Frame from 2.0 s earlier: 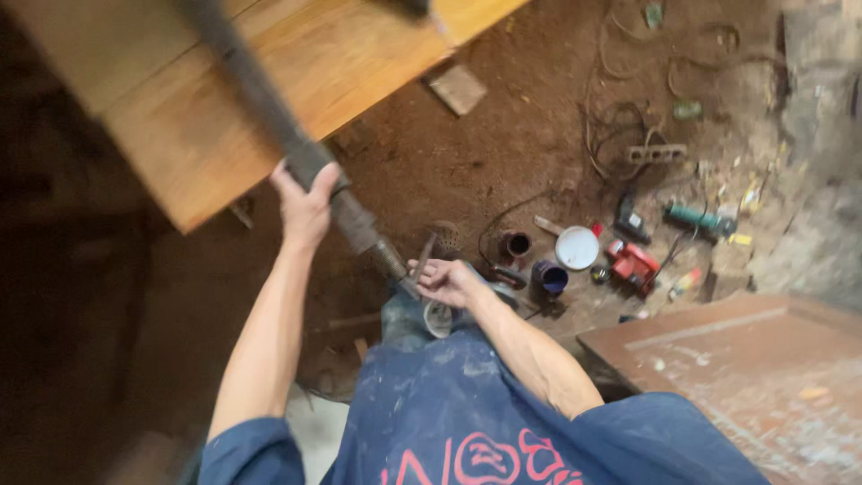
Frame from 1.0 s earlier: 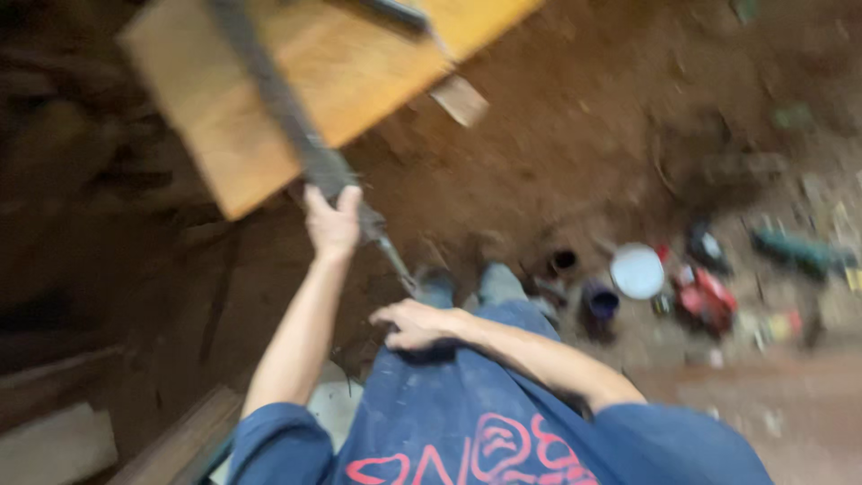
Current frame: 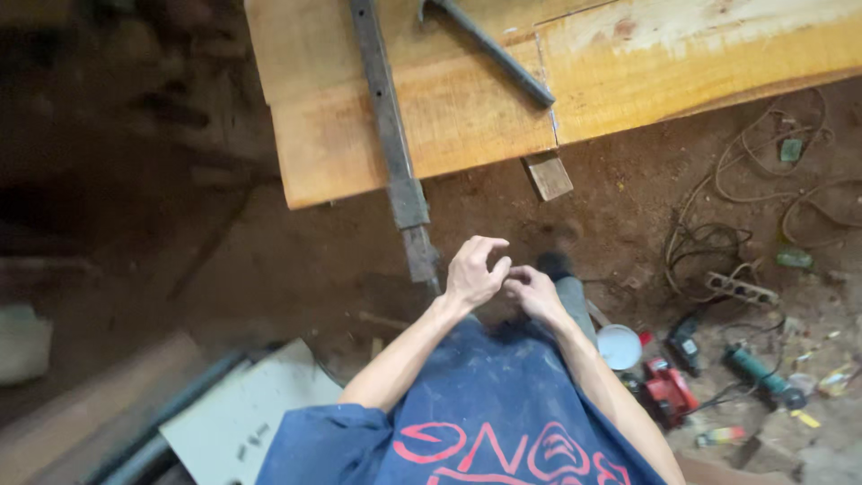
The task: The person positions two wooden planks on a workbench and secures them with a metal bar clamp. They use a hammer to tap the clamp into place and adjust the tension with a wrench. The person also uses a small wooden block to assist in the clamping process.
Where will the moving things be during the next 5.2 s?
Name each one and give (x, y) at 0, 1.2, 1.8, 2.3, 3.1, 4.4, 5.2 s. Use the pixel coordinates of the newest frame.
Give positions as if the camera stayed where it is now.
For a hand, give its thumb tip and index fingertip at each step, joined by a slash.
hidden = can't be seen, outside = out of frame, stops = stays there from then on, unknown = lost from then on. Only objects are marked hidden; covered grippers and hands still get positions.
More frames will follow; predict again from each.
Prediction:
rectangular wooden block: hidden hidden (573, 67) (572, 63) (704, 123) (718, 137) (336, 184)
left hand: (505, 259)/(502, 243) (637, 176)/(625, 172) (581, 108)/(576, 90) (547, 79)/(551, 42) (671, 114)/(670, 124) (590, 240)/(573, 225) (381, 395)/(380, 387)
right hand: (510, 280)/(509, 272) (638, 175)/(635, 171) (606, 129)/(604, 125) (588, 126)/(584, 124) (673, 129)/(696, 134) (692, 186)/(707, 119) (382, 202)/(381, 141)

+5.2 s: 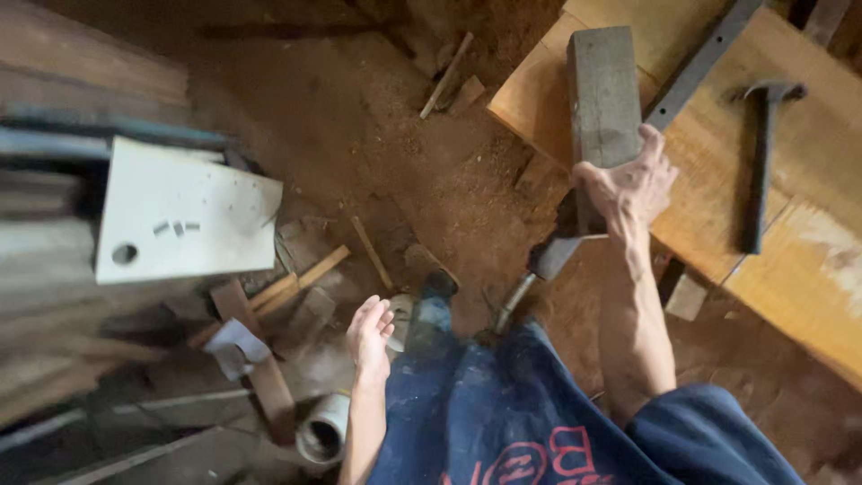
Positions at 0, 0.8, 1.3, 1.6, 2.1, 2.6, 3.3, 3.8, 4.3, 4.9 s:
long metal bar clamp: (714, 47) (714, 47) (714, 47) (714, 47) (707, 38) (719, 31) (752, 13) (743, 32) (734, 65) (706, 74)
rectangular wooden block: (605, 128) (550, 90) outside outside outside outside outside (720, 154) (710, 158) (710, 158)
left hand: (381, 307)/(379, 298) (481, 119)/(479, 105) outside outside outside outside outside (680, 123)/(738, 134) (542, 224)/(572, 249) (555, 222)/(563, 242)
right hand: (587, 176)/(647, 134) (539, 138)/(567, 122) outside (678, 31)/(702, 42) (699, 10)/(735, 33) outside/(734, 29) outside/(768, 21) (459, 282)/(466, 261) (515, 333)/(528, 335) (467, 321)/(474, 295)

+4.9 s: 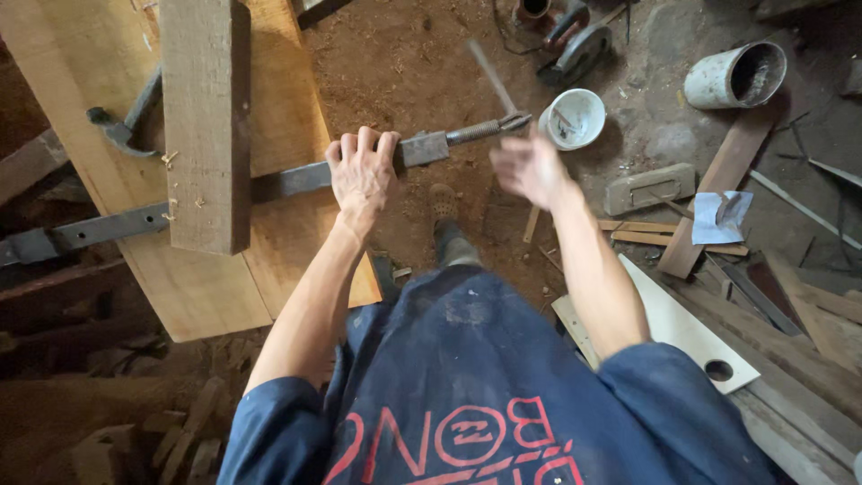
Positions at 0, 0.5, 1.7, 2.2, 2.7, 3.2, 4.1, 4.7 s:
long metal bar clamp: (182, 212) (158, 216) (159, 214) (160, 212) (160, 213) (160, 213) (164, 216) (127, 227)
rectangular wooden block: (206, 115) (206, 115) (206, 115) (211, 127) (124, 301) (94, 352) (137, 256) (132, 246)
left hand: (388, 164)/(395, 139) (389, 162)/(396, 142) (406, 158)/(402, 121) (257, 194)/(179, 151) (116, 396)/(113, 333) (108, 390)/(80, 346) (141, 294)/(129, 251) (140, 270)/(131, 241)
right hand: (536, 126)/(504, 138) (556, 44)/(508, 64) (495, 111)/(517, 85) (393, 172)/(395, 159) (127, 337)/(144, 263) (103, 326)/(112, 302) (141, 246)/(127, 212) (120, 240)/(106, 216)

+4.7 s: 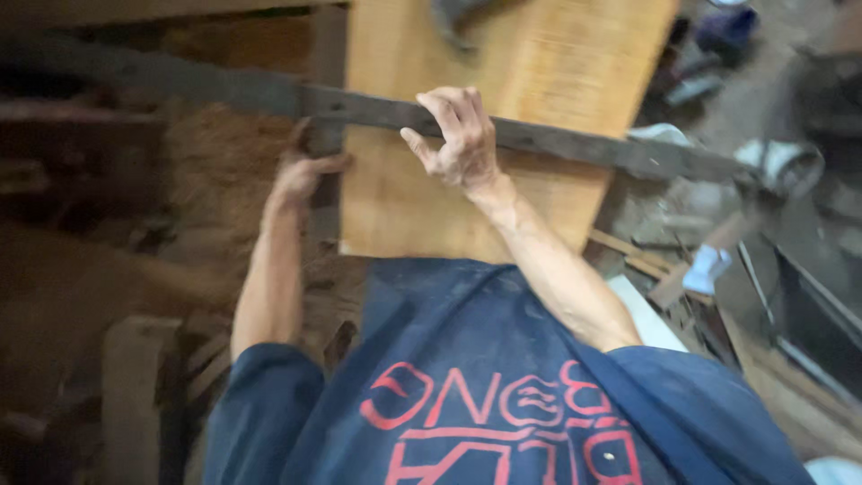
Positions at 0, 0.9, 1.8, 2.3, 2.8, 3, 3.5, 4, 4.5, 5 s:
long metal bar clamp: (424, 120) (409, 103) (378, 114) (360, 117) (392, 115) (397, 113) (395, 114) (384, 128) (416, 120) (432, 131)
left hand: (349, 163)/(318, 120) (344, 158)/(325, 135) (338, 159)/(334, 146) (332, 161)/(327, 144) (343, 165)/(310, 117) (346, 164)/(308, 113) (341, 164)/(309, 114) (331, 165)/(307, 123) (340, 165)/(295, 125) (346, 169)/(311, 118)
right hand: (414, 132)/(432, 102) (731, 210)/(732, 208) (751, 195)/(810, 204) (688, 154)/(698, 156) (759, 160)/(779, 150) (760, 142)/(777, 128) (776, 130)/(795, 110) (737, 136)/(719, 131) (679, 139)/(732, 113) (393, 152)/(408, 116)

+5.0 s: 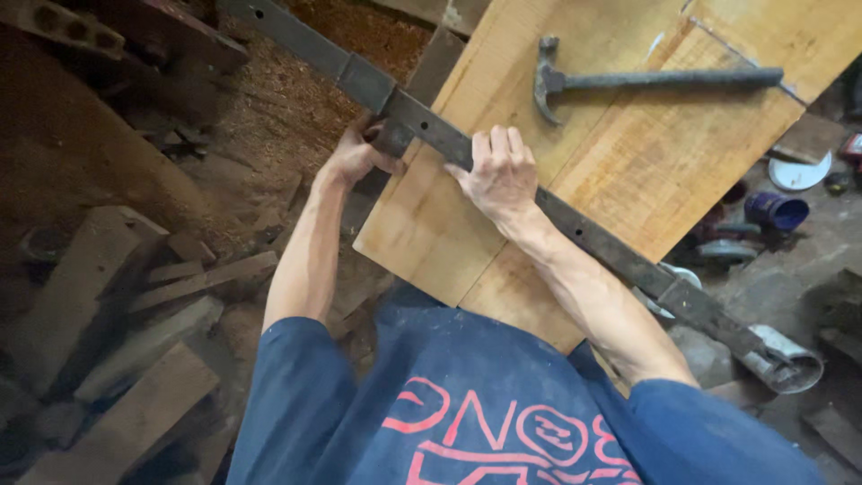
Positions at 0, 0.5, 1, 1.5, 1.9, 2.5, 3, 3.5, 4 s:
long metal bar clamp: (492, 168) (487, 158) (502, 165) (490, 162) (461, 148) (531, 181) (498, 165) (525, 179) (521, 172)
left hand: (396, 166)/(387, 106) (401, 160)/(388, 109) (635, 279)/(663, 249) (660, 262)/(662, 255) (658, 260)/(668, 253) (657, 263)/(675, 251) (639, 266)/(668, 250) (630, 274)/(676, 254) (631, 270)/(672, 250)
right hand: (447, 171)/(477, 145) (452, 167)/(478, 139) (519, 203)/(549, 173) (616, 307)/(657, 301) (707, 309)/(723, 305) outside (740, 366)/(676, 355) outside (840, 477)/(772, 415)

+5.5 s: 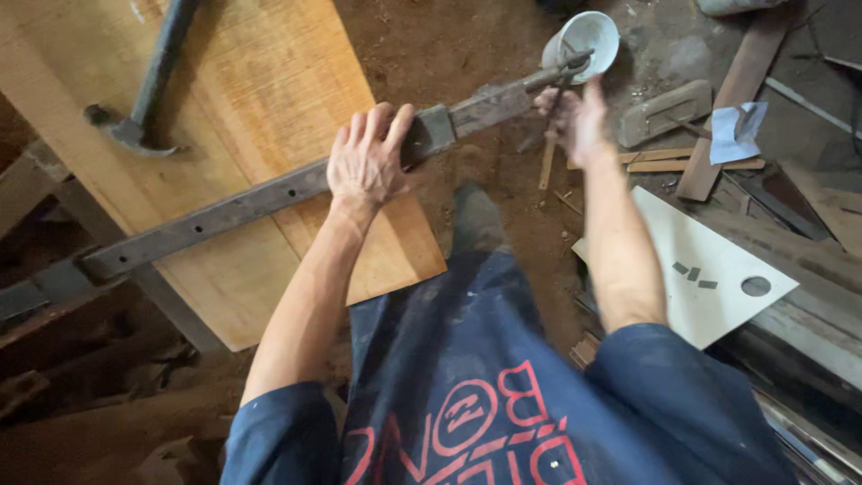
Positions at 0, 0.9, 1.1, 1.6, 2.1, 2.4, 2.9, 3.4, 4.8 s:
long metal bar clamp: (198, 226) (217, 217) (213, 221) (207, 228) (206, 228) (201, 226) (209, 235) (212, 246) (218, 242)
left hand: (412, 177)/(407, 110) (416, 177)/(407, 120) (412, 167)/(405, 121) (418, 171)/(412, 113) (508, 105)/(504, 97) (510, 101)/(505, 98) (510, 99)/(508, 97) (502, 94)/(500, 89) (526, 123)/(521, 89)
right hand: (607, 70)/(555, 94) (686, 73)/(650, 57) outside outside outside (547, 50)/(528, 72) (651, 185)/(639, 192) (662, 200)/(665, 199) outside

